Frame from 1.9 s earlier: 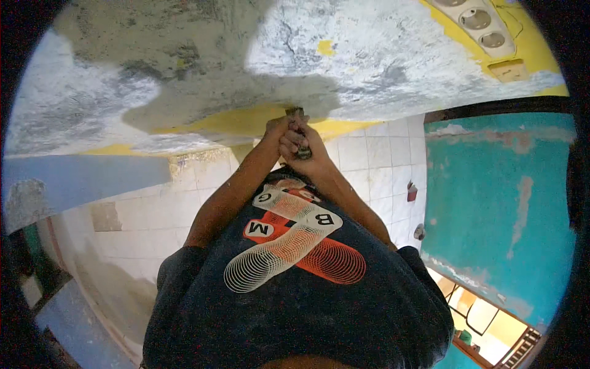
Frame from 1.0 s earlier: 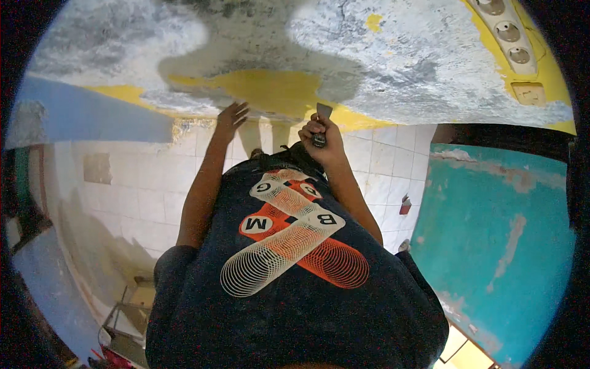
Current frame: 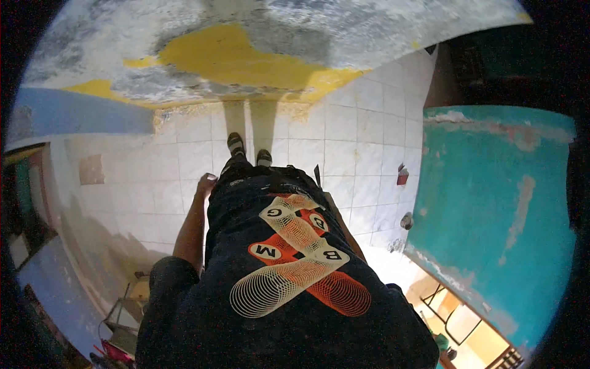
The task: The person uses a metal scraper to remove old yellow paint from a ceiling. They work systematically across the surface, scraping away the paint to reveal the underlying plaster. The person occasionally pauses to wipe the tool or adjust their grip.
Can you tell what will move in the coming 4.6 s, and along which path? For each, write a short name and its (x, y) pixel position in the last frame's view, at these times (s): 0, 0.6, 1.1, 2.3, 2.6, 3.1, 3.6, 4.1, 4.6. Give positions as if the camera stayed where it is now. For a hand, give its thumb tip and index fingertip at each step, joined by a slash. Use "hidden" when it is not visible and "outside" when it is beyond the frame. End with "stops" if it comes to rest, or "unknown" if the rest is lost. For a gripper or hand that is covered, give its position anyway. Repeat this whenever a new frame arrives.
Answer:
metal paint scraper with black handle: (318, 178) (306, 171) (265, 131) (198, 207) (196, 226) (219, 164) (233, 143) (226, 115) (212, 105)
left hand: (217, 177)/(214, 177) (201, 207)/(196, 210) (204, 247)/(206, 253) (171, 225)/(172, 227) (173, 240)/(176, 241) (192, 157)/(193, 157) (198, 150)/(197, 150) (195, 129)/(194, 128) (179, 113)/(179, 110)
right hand: (316, 187)/(316, 192) (301, 179)/(306, 185) (261, 139)/(268, 146) (203, 213)/(207, 212) (203, 229)/(205, 229) (221, 166)/(227, 167) (231, 145)/(234, 146) (228, 117)/(230, 116) (213, 107)/(213, 104)

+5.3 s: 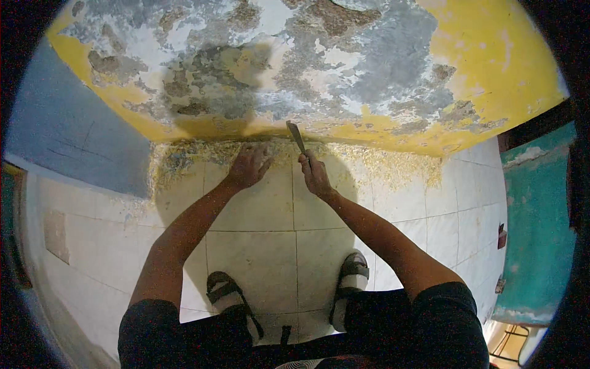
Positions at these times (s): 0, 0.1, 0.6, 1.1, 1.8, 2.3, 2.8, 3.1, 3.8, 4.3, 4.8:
metal paint scraper with black handle: (301, 149) (309, 148) (327, 142) (286, 154) (304, 177) (307, 153) (294, 162) (306, 165) (305, 170) (257, 171) (282, 158)
left hand: (268, 163)/(266, 150) (268, 166)/(268, 151) (254, 162)/(253, 152) (271, 194)/(268, 189) (189, 171)/(190, 156) (211, 162)/(203, 155) (206, 176)/(198, 167) (218, 176)/(210, 166) (223, 182)/(215, 171) (226, 188)/(221, 173) (230, 189)/(224, 176)
right hand: (302, 158)/(303, 157) (311, 157)/(312, 156) (330, 146)/(331, 149) (287, 160)/(291, 157) (291, 174)/(284, 176) (302, 148)/(292, 153) (280, 160)/(268, 169) (293, 152)/(278, 156) (281, 158)/(277, 161) (251, 184)/(250, 189) (284, 167)/(273, 170)

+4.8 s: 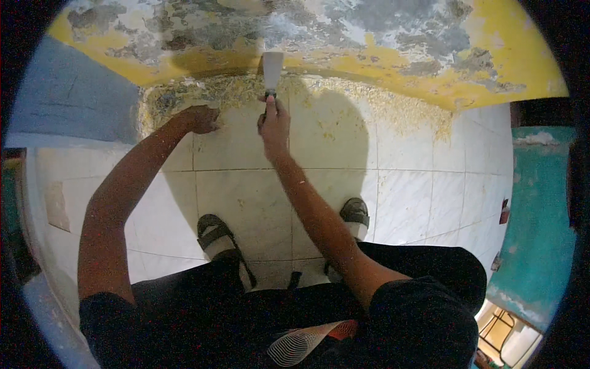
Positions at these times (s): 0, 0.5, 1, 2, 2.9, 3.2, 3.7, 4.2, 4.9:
metal paint scraper with black handle: (271, 89) (261, 103) (279, 89) (304, 94) (307, 101) (290, 93) (259, 90) (242, 97) (282, 69)
left hand: (218, 128)/(212, 116) (218, 133)/(213, 119) (217, 134)/(212, 121) (227, 131)/(221, 118) (226, 134)/(225, 118) (231, 136)/(230, 119) (229, 133)/(228, 120) (228, 137)/(233, 129) (287, 67)/(287, 76)
right hand: (272, 99)/(261, 103) (262, 112)/(253, 121) (259, 101)/(264, 102) (283, 90)/(280, 107) (284, 88)/(287, 107) (274, 103)/(277, 117) (249, 99)/(249, 100) (243, 98)/(233, 112) (282, 61)/(272, 65)

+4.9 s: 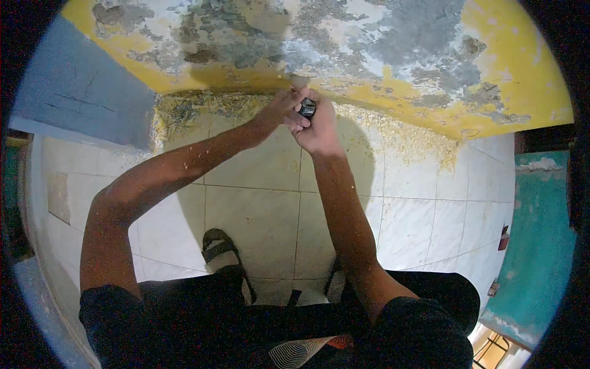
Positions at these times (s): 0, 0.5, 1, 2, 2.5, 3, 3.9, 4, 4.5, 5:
metal paint scraper with black handle: (303, 97) (309, 87) (322, 78) (311, 95) (307, 101) (343, 96) (352, 94) stops
left hand: (309, 95)/(307, 103) (337, 96)/(322, 96) (351, 99)/(332, 104) (337, 112)/(322, 110) (313, 145)/(308, 120) (310, 122)/(306, 113) (316, 130)/(317, 126) (317, 129)/(319, 125) stops
right hand: (304, 88)/(295, 92) (309, 93)/(304, 87) (330, 84)/(320, 79) (321, 98)/(307, 89) (309, 87)/(306, 82) (352, 91)/(340, 92) (366, 89)/(346, 91) (368, 90)/(347, 94) stops

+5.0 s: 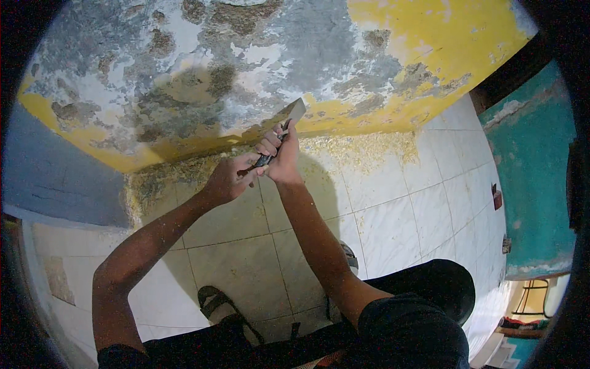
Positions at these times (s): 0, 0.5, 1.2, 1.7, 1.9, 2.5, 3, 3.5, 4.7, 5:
metal paint scraper with black handle: (281, 130) (290, 121) (279, 126) (284, 129) (280, 130) (279, 130) (298, 131) (284, 127) (292, 111) (297, 129)
left hand: (263, 172)/(261, 166) (270, 146)/(267, 136) (266, 156)/(257, 154) (270, 165)/(264, 162) (264, 167)/(259, 164) (265, 163)/(257, 158) (281, 153)/(275, 148) (267, 169)/(259, 162) (266, 131)/(259, 127) (275, 159)/(269, 154)
right hand: (294, 119)/(281, 133) (314, 108)/(300, 117) (294, 117)/(279, 130) (298, 117)/(285, 130) (292, 118)/(279, 132) (292, 115)/(275, 131) (322, 110)/(304, 124) (296, 113)/(281, 132) (318, 100)/(298, 105) (318, 118)/(301, 129)

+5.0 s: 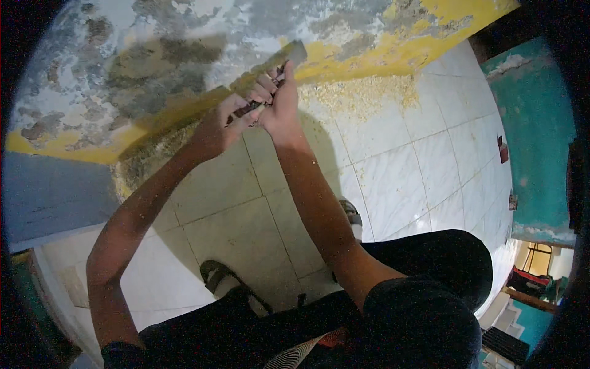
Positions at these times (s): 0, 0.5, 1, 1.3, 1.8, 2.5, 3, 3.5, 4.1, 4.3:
metal paint scraper with black handle: (272, 79) (273, 84) (266, 88) (270, 86) (269, 86) (268, 61) (276, 82) (282, 83) (291, 76) (290, 74)
left hand: (252, 116)/(245, 112) (269, 76)/(266, 79) (259, 83)/(256, 81) (264, 78)/(265, 76) (264, 76)/(263, 76) (280, 55)/(274, 54) (276, 66)/(274, 71) (277, 68)/(277, 75) (285, 62)/(286, 65) (284, 61)/(288, 64)
right hand: (296, 64)/(277, 78) (283, 74)/(268, 76) (277, 73)/(256, 86) (280, 71)/(260, 85) (276, 71)/(258, 82) (284, 55)/(265, 51) (285, 67)/(266, 76) (286, 69)/(272, 81) (291, 61)/(289, 75) (292, 61)/(290, 71)

